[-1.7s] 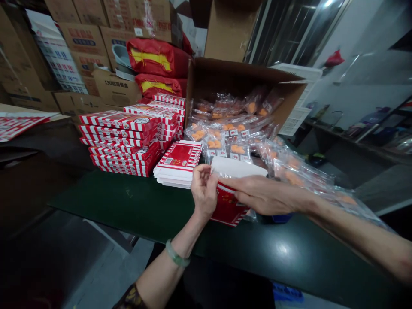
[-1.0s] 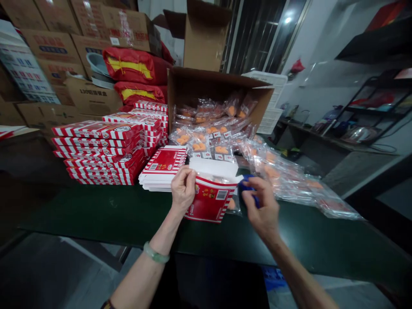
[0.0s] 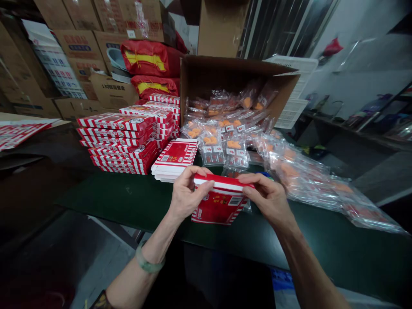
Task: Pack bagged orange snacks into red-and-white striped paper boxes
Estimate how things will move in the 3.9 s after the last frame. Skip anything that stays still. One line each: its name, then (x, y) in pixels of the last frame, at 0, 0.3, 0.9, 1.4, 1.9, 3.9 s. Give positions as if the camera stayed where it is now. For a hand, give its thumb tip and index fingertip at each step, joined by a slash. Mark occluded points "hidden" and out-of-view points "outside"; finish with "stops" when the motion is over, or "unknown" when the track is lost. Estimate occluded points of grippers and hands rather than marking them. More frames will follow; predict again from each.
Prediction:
red-and-white striped paper box: (219, 200) (219, 201) (217, 203) (214, 201) (216, 190) (239, 207)
left hand: (211, 183)/(206, 177) (210, 176)/(207, 176) (215, 189)/(212, 181) (214, 188)/(208, 180) (215, 183)/(209, 177) (234, 225)/(233, 228)
right hand: (243, 189)/(240, 184) (241, 184)/(235, 182) (241, 190)/(237, 184) (244, 190)/(245, 180) (276, 189)/(276, 191) (244, 206)/(224, 204)

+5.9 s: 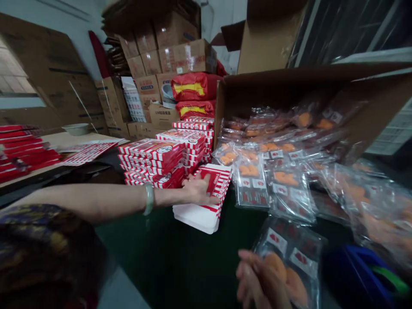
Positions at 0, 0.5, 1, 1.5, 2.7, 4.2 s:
red-and-white striped paper box: (207, 185) (202, 189) (203, 192) (212, 188) outside outside
left hand: (222, 201)/(211, 179) (215, 219)/(202, 192) (214, 218)/(199, 192) (204, 203)/(194, 180) outside/(246, 284) (231, 253)/(231, 243)

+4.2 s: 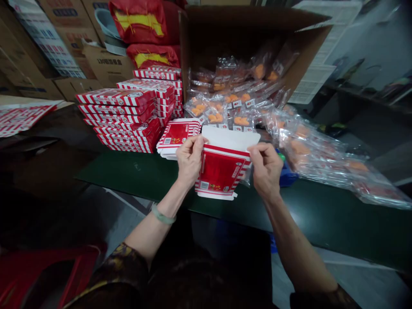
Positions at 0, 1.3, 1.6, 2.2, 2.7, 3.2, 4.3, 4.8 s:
red-and-white striped paper box: (221, 167) (225, 171) (220, 168) (219, 172) (214, 176) (212, 178) (216, 177) (225, 174)
left hand: (202, 138)/(202, 140) (216, 161)/(216, 152) (217, 153)/(216, 149) (206, 141)/(207, 138) (202, 143)/(207, 143) (208, 157)/(211, 149) (219, 161)/(219, 155) (219, 167)/(219, 162)
right hand: (254, 151)/(252, 153) (228, 167)/(220, 150) (229, 163)/(224, 154) (219, 150)/(214, 161) (222, 158)/(217, 168) (218, 167)/(216, 157) (239, 167)/(234, 156) (292, 162)/(292, 163)

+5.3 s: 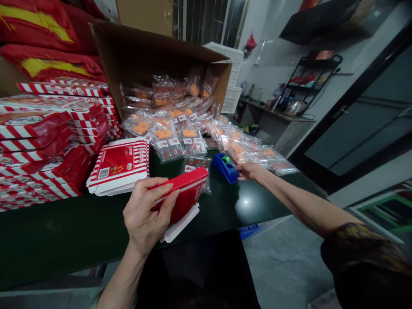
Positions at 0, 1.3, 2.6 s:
red-and-white striped paper box: (182, 197) (178, 194) (146, 221)
left hand: (174, 191)/(172, 188) (180, 194)/(179, 194) (92, 236)/(94, 235)
right hand: (235, 159)/(235, 161) (186, 187)/(194, 199) (181, 208)/(188, 209)

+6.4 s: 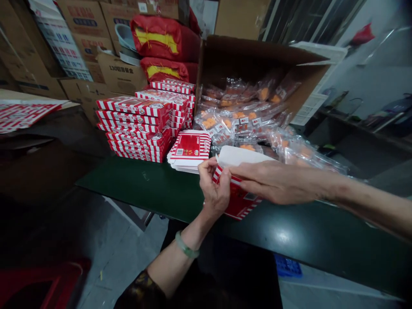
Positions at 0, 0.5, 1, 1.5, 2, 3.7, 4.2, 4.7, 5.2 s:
red-and-white striped paper box: (239, 194) (242, 193) (244, 197) (246, 198) (241, 199) (239, 195) (244, 185) (242, 185) (240, 186)
left hand: (225, 170)/(216, 164) (226, 169)/(224, 169) (228, 172)/(219, 168) (228, 179)/(224, 174) (236, 173)/(233, 171) (243, 188)/(240, 177) (237, 183)/(242, 173) (237, 182)/(237, 176) (236, 182)/(235, 175)

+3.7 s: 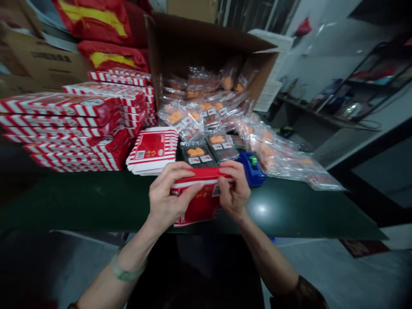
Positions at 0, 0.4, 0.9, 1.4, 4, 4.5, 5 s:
red-and-white striped paper box: (198, 196) (203, 184) (201, 184) (200, 185) (116, 69) (192, 107) (211, 193)
left hand: (203, 188)/(195, 177) (198, 182)/(196, 172) (198, 181)/(193, 176) (197, 181)/(191, 175) (122, 66)/(128, 66) outside/(170, 2) (209, 189)/(205, 179)

